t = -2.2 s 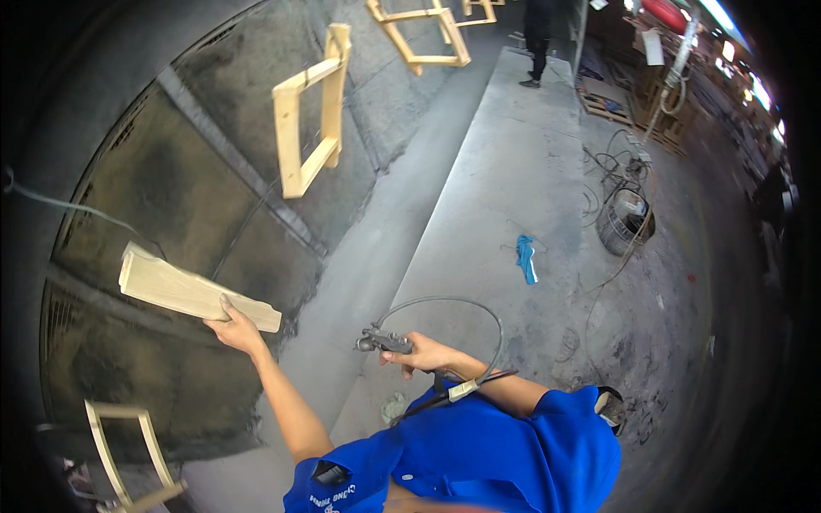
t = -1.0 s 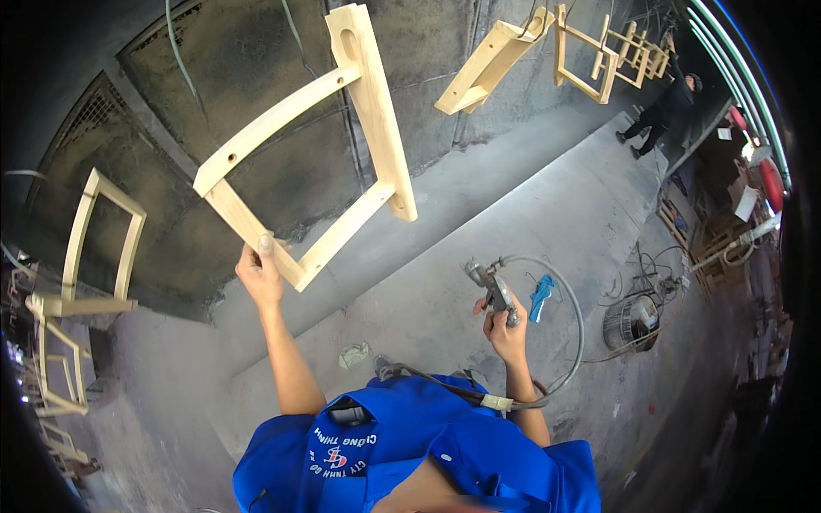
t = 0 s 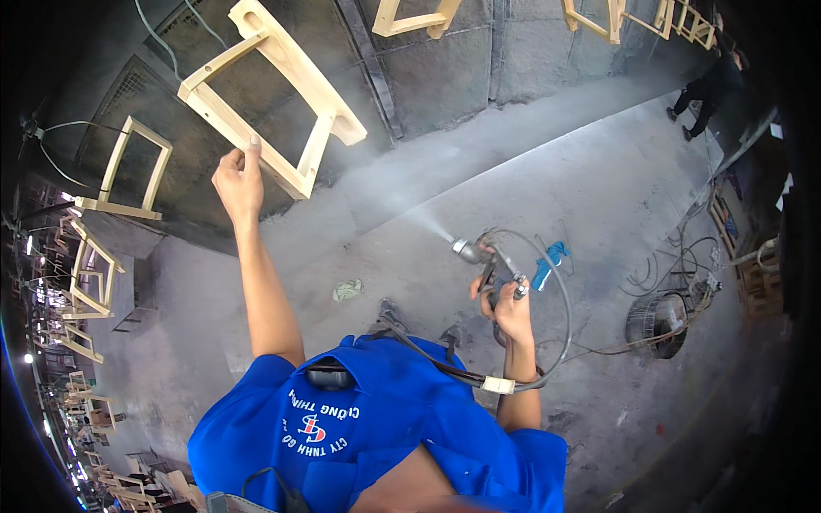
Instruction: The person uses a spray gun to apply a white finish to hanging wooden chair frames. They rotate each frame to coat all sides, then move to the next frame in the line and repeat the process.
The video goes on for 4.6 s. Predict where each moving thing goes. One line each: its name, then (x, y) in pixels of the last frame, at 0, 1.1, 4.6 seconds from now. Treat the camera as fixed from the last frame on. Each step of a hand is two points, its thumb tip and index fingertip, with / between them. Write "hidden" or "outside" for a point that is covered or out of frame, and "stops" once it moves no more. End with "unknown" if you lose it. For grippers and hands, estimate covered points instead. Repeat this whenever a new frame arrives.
spray gun with hoses: (494, 260) outside (457, 97)
wooden chair frame: (272, 103) (253, 90) hidden
left hand: (255, 139)/(249, 167) (250, 135)/(239, 136) unknown
right hand: (515, 280)/(482, 250) outside (474, 88)/(453, 110)

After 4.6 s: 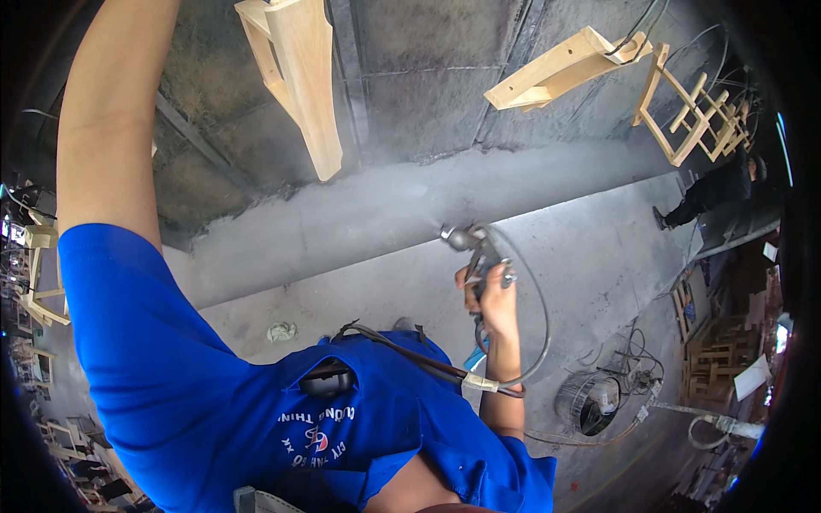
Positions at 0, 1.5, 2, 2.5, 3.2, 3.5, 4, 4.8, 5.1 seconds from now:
spray gun with hoses: (478, 254) (435, 285) (489, 44) (494, 97) (380, 249) (373, 241) (267, 242) (341, 298) (346, 276)
wooden chair frame: hidden hidden hidden (336, 75) (354, 73) stops
wooden chair frame: (27, 270) (27, 270) (27, 270) (27, 270) (73, 171) (73, 209) (132, 204) (169, 174) (159, 180)
right hand: (506, 263)/(465, 260) (454, 312)/(428, 285) outside/(494, 37) (506, 100)/(513, 132) (397, 260)/(392, 260) (382, 252)/(374, 255) (293, 275)/(269, 226) (347, 326)/(343, 296) (353, 287)/(345, 284)

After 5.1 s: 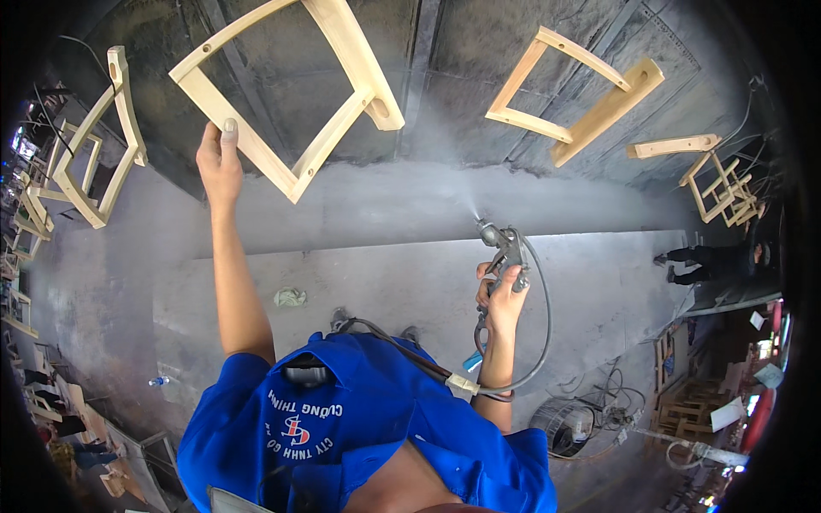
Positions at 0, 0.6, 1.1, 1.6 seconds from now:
spray gun with hoses: (507, 254) outside hidden outside
wooden chair frame: (289, 96) (268, 71) (256, 59) (267, 63)
left hand: (230, 120)/(233, 119) (285, 159)/(265, 140) (288, 158)/(266, 133) (303, 151)/(280, 132)
right hand: (524, 264)/(492, 262) outside/(544, 21) unknown

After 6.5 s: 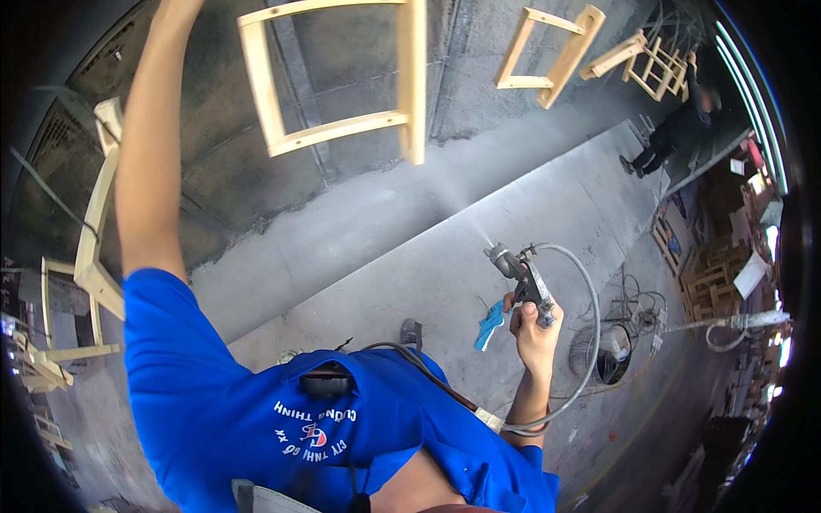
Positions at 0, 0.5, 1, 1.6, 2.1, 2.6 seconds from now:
spray gun with hoses: (523, 276) (404, 221) (401, 321) (400, 359) (459, 350) (170, 226)
wooden chair frame: (336, 77) (371, 64) stops
wooden chair frame: (100, 212) (112, 227) (199, 190) (192, 239) (188, 230) (146, 226)
left hand: outside (99, 282)/(91, 277) (152, 249)/(140, 238) (206, 311)/(176, 302) (216, 310)/(191, 291) (186, 283)/(158, 276)
right hand: (518, 304)/(515, 272) (375, 262)/(403, 198) (382, 371)/(421, 292) (424, 408)/(393, 336) (481, 368)/(451, 342) (152, 240)/(200, 218)

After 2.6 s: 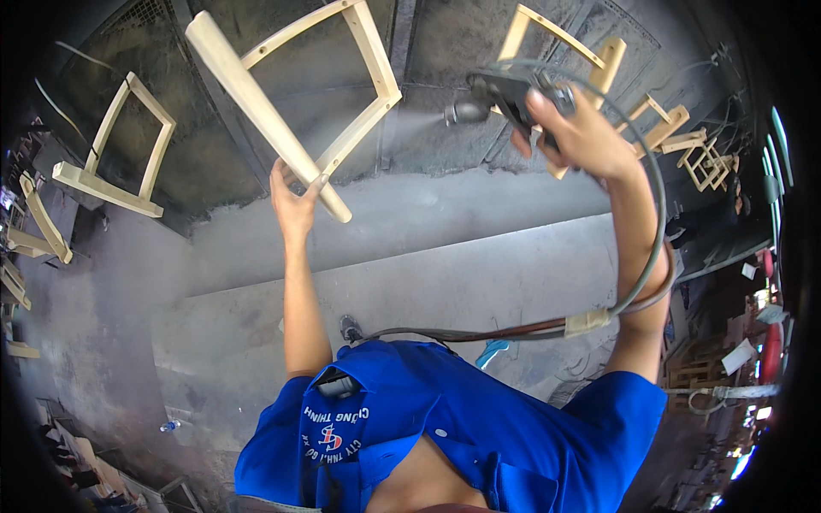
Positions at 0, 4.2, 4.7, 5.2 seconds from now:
spray gun with hoses: (511, 97) (498, 252) (496, 243) (520, 266)
wooden chair frame: (295, 103) hidden hidden (376, 73)
right hand: (523, 95)/(522, 111) (504, 249)/(485, 256) (503, 260)/(488, 236) (480, 286)/(531, 244)

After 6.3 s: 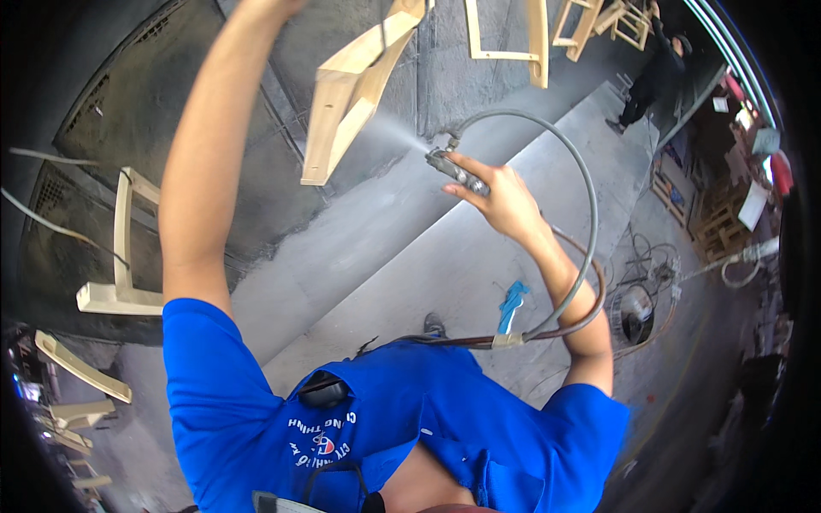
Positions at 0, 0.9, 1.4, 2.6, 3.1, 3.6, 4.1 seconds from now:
spray gun with hoses: (458, 171) (407, 323) (410, 326) (443, 399) (179, 355) (25, 304) (146, 316)
wooden chair frame: (359, 90) (318, 99) stops
wooden chair frame: (122, 244) (163, 242) (193, 271) (195, 350) (151, 310) (142, 270) (159, 270)
left hand: outside (188, 264)/(177, 268) (164, 338)/(159, 331) (185, 410)/(187, 409) (163, 369)/(157, 364) (175, 354)/(163, 345) (195, 355)/(181, 342)
right hand: (447, 189)/(453, 157) (420, 343)/(409, 311) (426, 343)/(418, 338) (451, 419)/(439, 391) (215, 386)/(162, 338) unknown

